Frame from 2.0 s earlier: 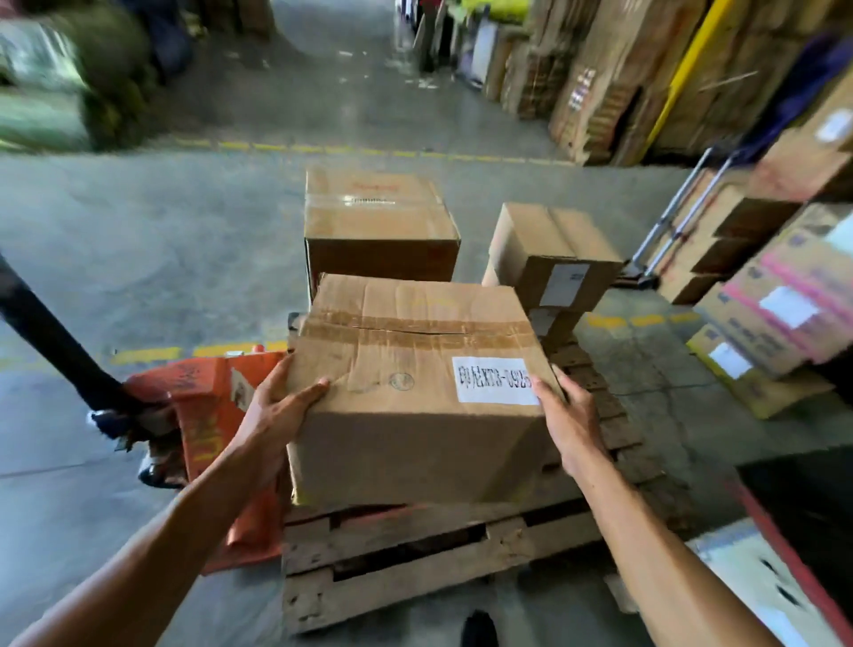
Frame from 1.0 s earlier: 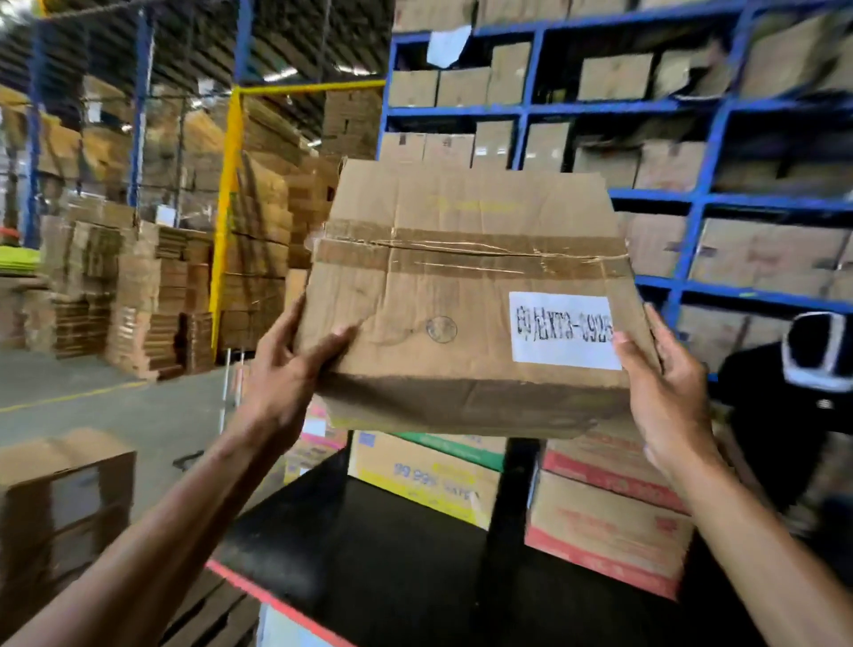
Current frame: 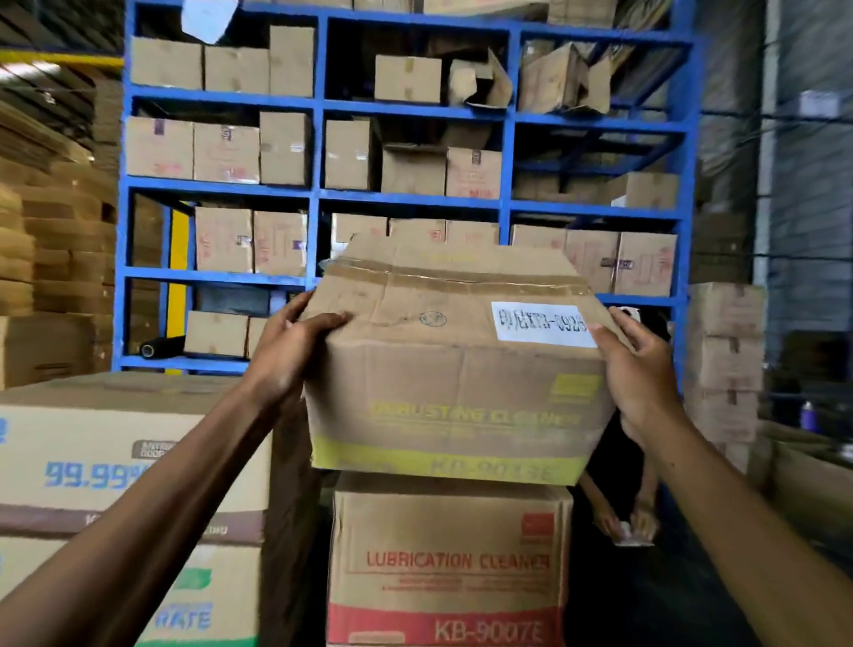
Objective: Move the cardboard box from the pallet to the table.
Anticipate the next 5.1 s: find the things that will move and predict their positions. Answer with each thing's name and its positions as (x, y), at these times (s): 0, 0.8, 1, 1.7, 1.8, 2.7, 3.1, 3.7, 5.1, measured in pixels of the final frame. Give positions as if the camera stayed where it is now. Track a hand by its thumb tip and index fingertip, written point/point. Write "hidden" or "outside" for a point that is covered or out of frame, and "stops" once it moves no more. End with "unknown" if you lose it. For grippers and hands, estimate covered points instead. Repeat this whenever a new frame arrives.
yellow-striped cardboard box with white label: (460, 360) (455, 412) (456, 414) (377, 409) stops
left hand: (349, 322)/(343, 292) (371, 322)/(367, 334) (373, 323)/(364, 335) (119, 628)/(99, 576) outside unknown
right hand: (595, 323)/(602, 301) (548, 332)/(546, 334) (552, 331)/(547, 337) (199, 546)/(199, 515) outside/(3, 608) unknown

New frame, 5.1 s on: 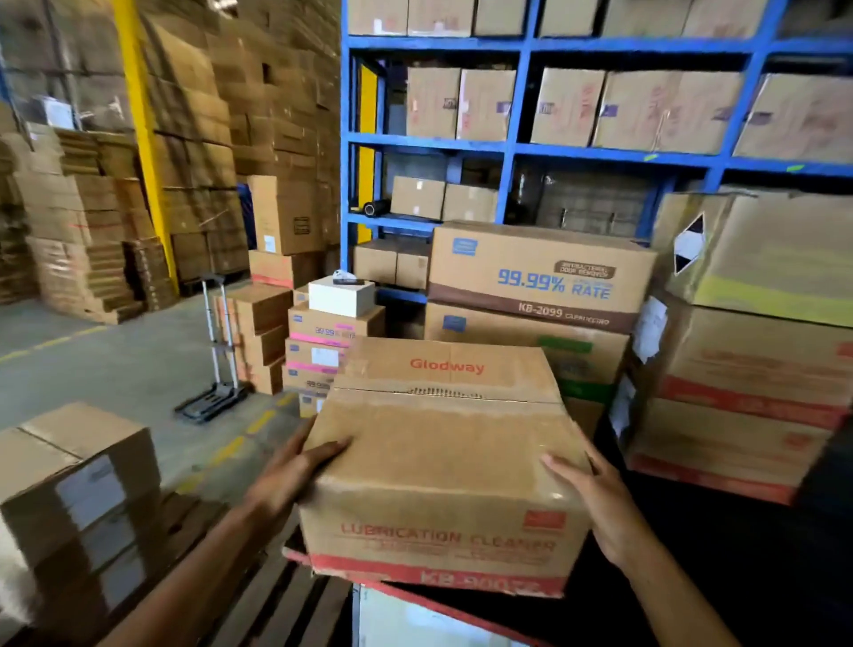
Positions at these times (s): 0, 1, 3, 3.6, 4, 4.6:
red-striped Glodway lubrication cleaner box: (446, 460) (461, 470) hidden hidden hidden (439, 495)
yellow-striped cardboard box with puncture: hidden hidden outside outside outside (385, 242)
left hand: (351, 442)/(345, 422) (383, 432)/(373, 438) outside outside unknown
right hand: (535, 457)/(549, 426) (535, 472)/(551, 449) outside outside outside (530, 278)/(544, 234)

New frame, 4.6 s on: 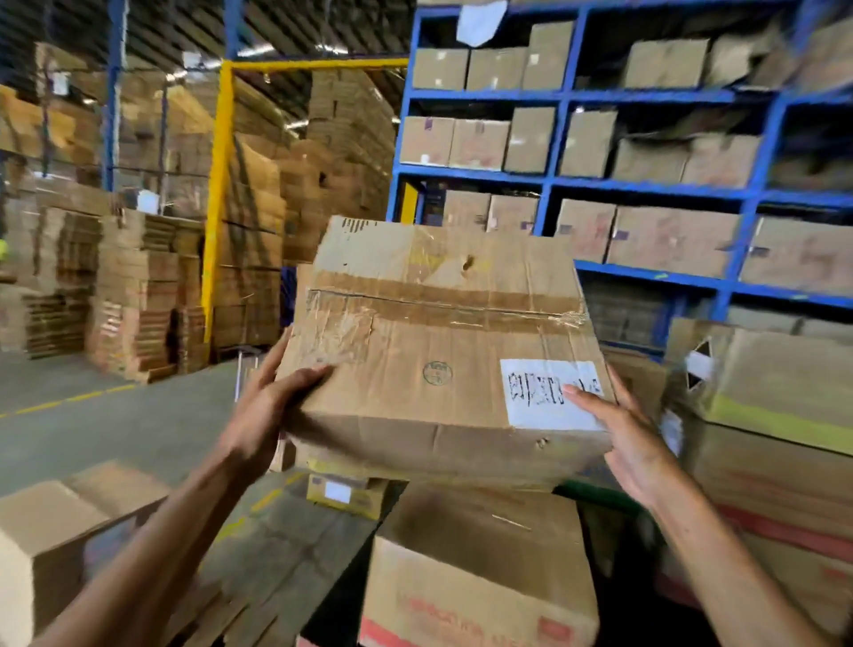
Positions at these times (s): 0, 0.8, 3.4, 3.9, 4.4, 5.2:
yellow-striped cardboard box with puncture: (446, 354) (493, 479) hidden hidden hidden (491, 513)
left hand: (330, 373)/(311, 325) (419, 410)/(418, 391) unknown
right hand: (560, 393)/(570, 360) (583, 461)/(590, 443) outside outside outside (111, 347)/(158, 310)

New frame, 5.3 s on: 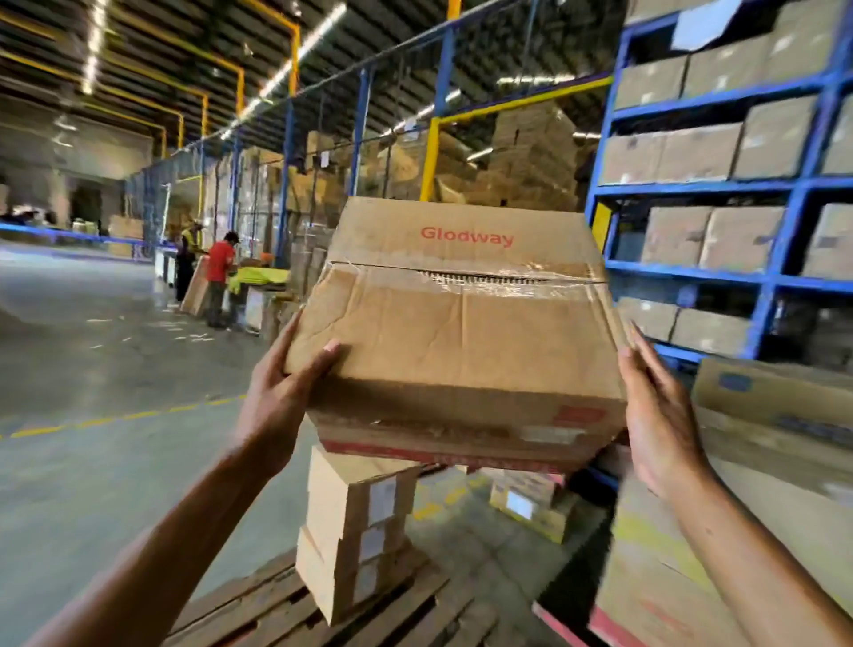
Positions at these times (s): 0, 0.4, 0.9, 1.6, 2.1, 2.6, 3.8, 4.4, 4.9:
red-striped Glodway box with taped front: (464, 336) (725, 340) (781, 383) (772, 423) (747, 392) stops
small plain cardboard box with white label: (363, 486) (363, 486) (363, 486) (363, 486) (363, 486) (363, 486) (363, 486) (350, 468) (380, 487)
left hand: (350, 348)/(310, 301) (666, 336)/(606, 285) (706, 307)/(693, 295) (707, 301)/(699, 315) (684, 380)/(655, 379) (425, 562)/(411, 559) (340, 467)/(336, 478) (326, 440)/(312, 433) (315, 479)/(299, 451)
right hand: (619, 339)/(623, 317) outside outside outside outside (526, 556)/(521, 526) (406, 451)/(417, 454) (390, 430)/(395, 428) (441, 474)/(447, 461)

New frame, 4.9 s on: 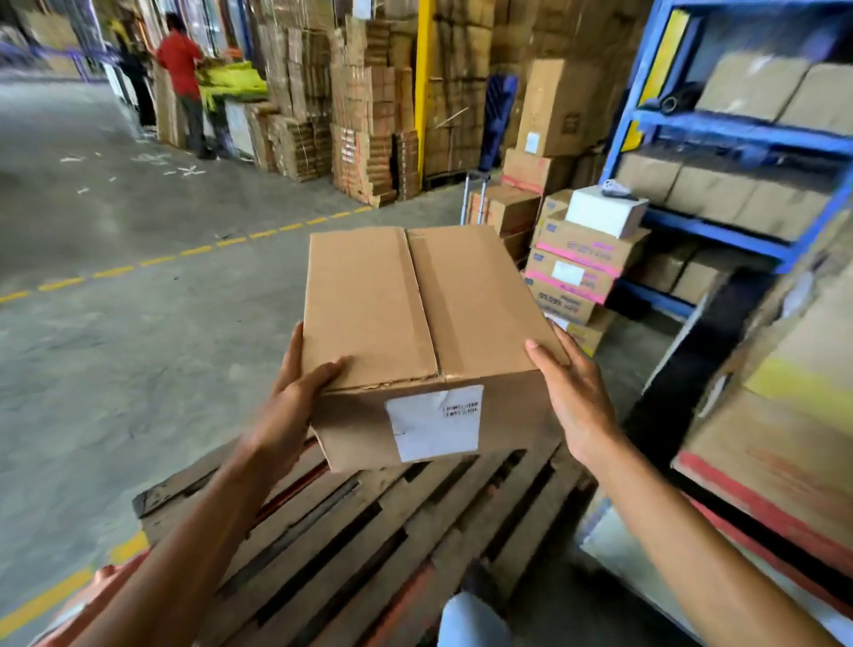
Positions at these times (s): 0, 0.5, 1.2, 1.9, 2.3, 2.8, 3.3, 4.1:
small plain cardboard box with white label: (426, 344) outside hidden outside outside outside outside outside
left hand: (341, 358)/(311, 317) outside/(670, 594) unknown
right hand: (527, 340)/(532, 318) outside unknown

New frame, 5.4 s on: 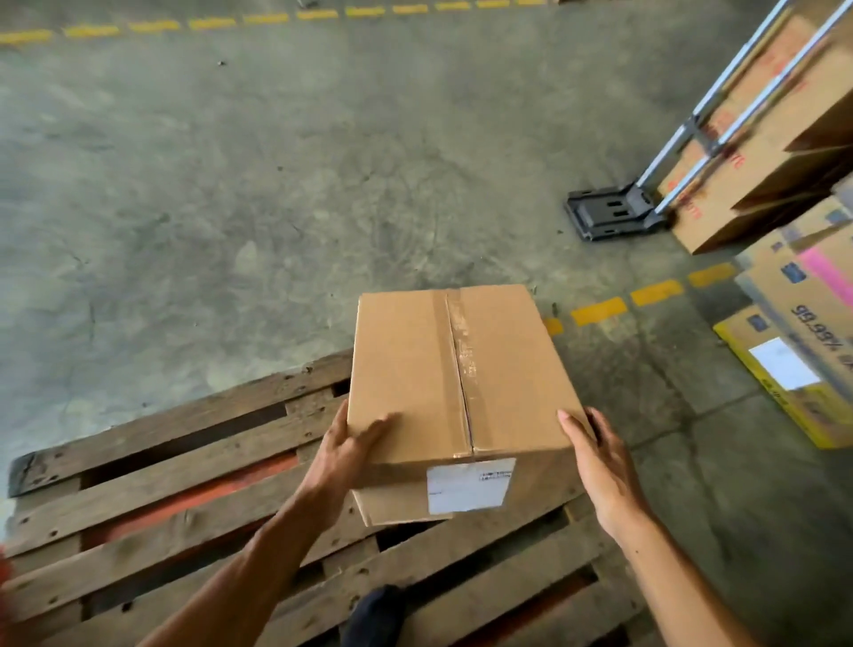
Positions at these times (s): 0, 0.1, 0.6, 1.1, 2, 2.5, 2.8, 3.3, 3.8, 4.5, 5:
left hand: (394, 416)/(374, 396) (376, 425)/(356, 396) unknown

